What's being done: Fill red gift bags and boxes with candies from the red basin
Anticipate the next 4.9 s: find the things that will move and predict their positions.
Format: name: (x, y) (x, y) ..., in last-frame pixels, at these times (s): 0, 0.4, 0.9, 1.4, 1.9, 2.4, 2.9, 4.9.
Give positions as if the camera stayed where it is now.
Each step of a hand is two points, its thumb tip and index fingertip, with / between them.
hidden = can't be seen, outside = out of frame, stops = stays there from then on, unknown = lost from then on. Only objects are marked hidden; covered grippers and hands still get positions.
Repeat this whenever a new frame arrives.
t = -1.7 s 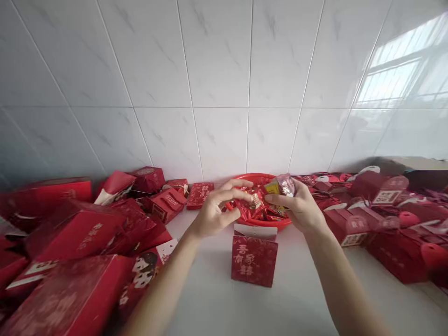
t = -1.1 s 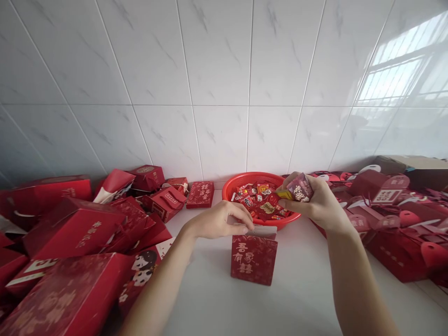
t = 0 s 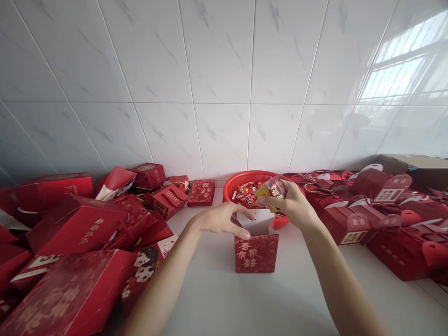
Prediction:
red floral gift bag with gold characters: (256, 251) (256, 251) (256, 251) (257, 248) (253, 222) (256, 220) (258, 224) hidden
handful of wrapped candies: (272, 190) (257, 218) hidden hidden hidden hidden hidden hidden
left hand: (251, 241)/(256, 220) (251, 241)/(257, 220) (250, 239)/(256, 220) (251, 230)/(256, 219) (242, 199)/(246, 196) (244, 195)/(246, 179) (244, 200)/(247, 196) (213, 199)/(203, 193)
right hand: (258, 198)/(261, 196) (247, 213)/(257, 213) (253, 201)/(258, 206) (263, 198)/(261, 201) (262, 204)/(259, 193) (267, 196)/(263, 196) (266, 188)/(276, 202) unknown

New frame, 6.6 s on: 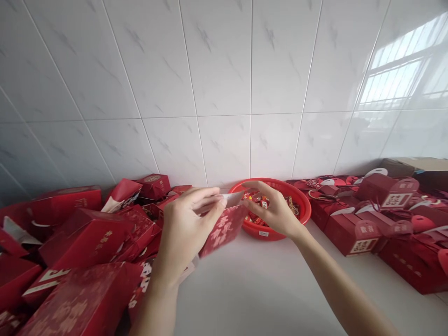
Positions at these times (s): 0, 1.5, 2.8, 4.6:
red floral gift bag with gold characters: (224, 225) (275, 270) (273, 264) (273, 264)
handful of wrapped candies: hidden hidden (273, 192) (284, 197)
left hand: (225, 200)/(222, 191) (262, 253)/(267, 255) (274, 198)/(272, 194) (257, 199)/(259, 193)
right hand: (244, 201)/(240, 189) (278, 222)/(278, 228) (278, 186)/(282, 188) (281, 188)/(284, 188)

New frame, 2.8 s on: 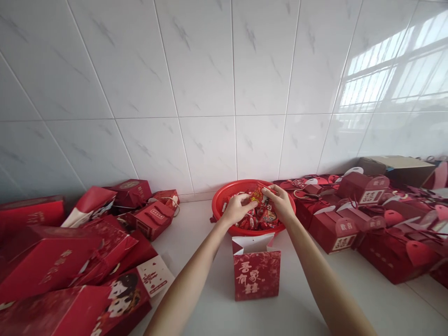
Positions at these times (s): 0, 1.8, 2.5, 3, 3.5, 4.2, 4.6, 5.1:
handful of wrapped candies: (258, 195) (269, 200) (263, 204) (268, 209) (268, 218) (265, 214) (256, 238) (259, 245)
left hand: (258, 202)/(258, 197) (242, 203)/(245, 196) (250, 196)/(246, 195) (252, 206)/(248, 207) (252, 245)/(256, 235) (253, 257)/(255, 232) (255, 260)/(259, 234) (255, 262)/(256, 230)
right hand: (262, 190)/(266, 191) (266, 190)/(269, 190) (256, 203)/(258, 198) (260, 213)/(258, 195) (264, 231)/(250, 215) (253, 228)/(250, 217) (254, 250)/(247, 237) (263, 241)/(258, 246)

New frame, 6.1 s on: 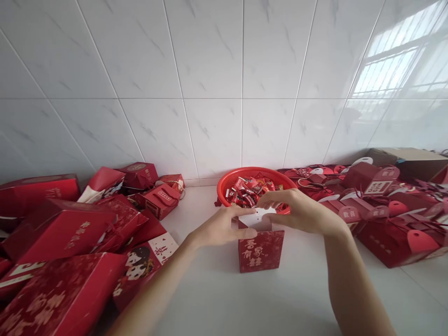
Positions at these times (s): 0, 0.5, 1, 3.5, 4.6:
red floral gift bag with gold characters: (261, 247) (241, 231) (241, 234) hidden hidden
red and white cartoon couple gift bag: (145, 262) (145, 262) (145, 262) (145, 262) (260, 254)
left hand: (256, 235)/(258, 211) (238, 209)/(240, 210) (237, 214)/(236, 213) (192, 229)/(201, 221) (281, 273)/(279, 274)
right hand: (264, 217)/(255, 208) (260, 220)/(253, 205) (251, 221)/(257, 219) (351, 207)/(356, 196) (286, 233)/(284, 250)

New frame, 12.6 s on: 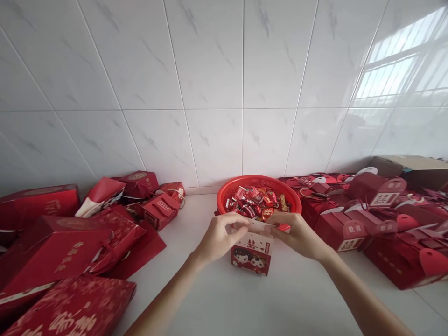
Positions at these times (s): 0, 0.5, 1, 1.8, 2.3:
red and white cartoon couple gift bag: (253, 250) (253, 262) (255, 259) (254, 255) (254, 255)
left hand: (247, 227)/(251, 226) (248, 264)/(258, 225) (258, 247)/(264, 230) (263, 217)/(284, 215) (262, 218)/(257, 217)
right hand: (265, 225)/(268, 236) (268, 249)/(261, 256) (267, 256)/(261, 261) (287, 185)/(280, 189) (291, 194)/(284, 196)

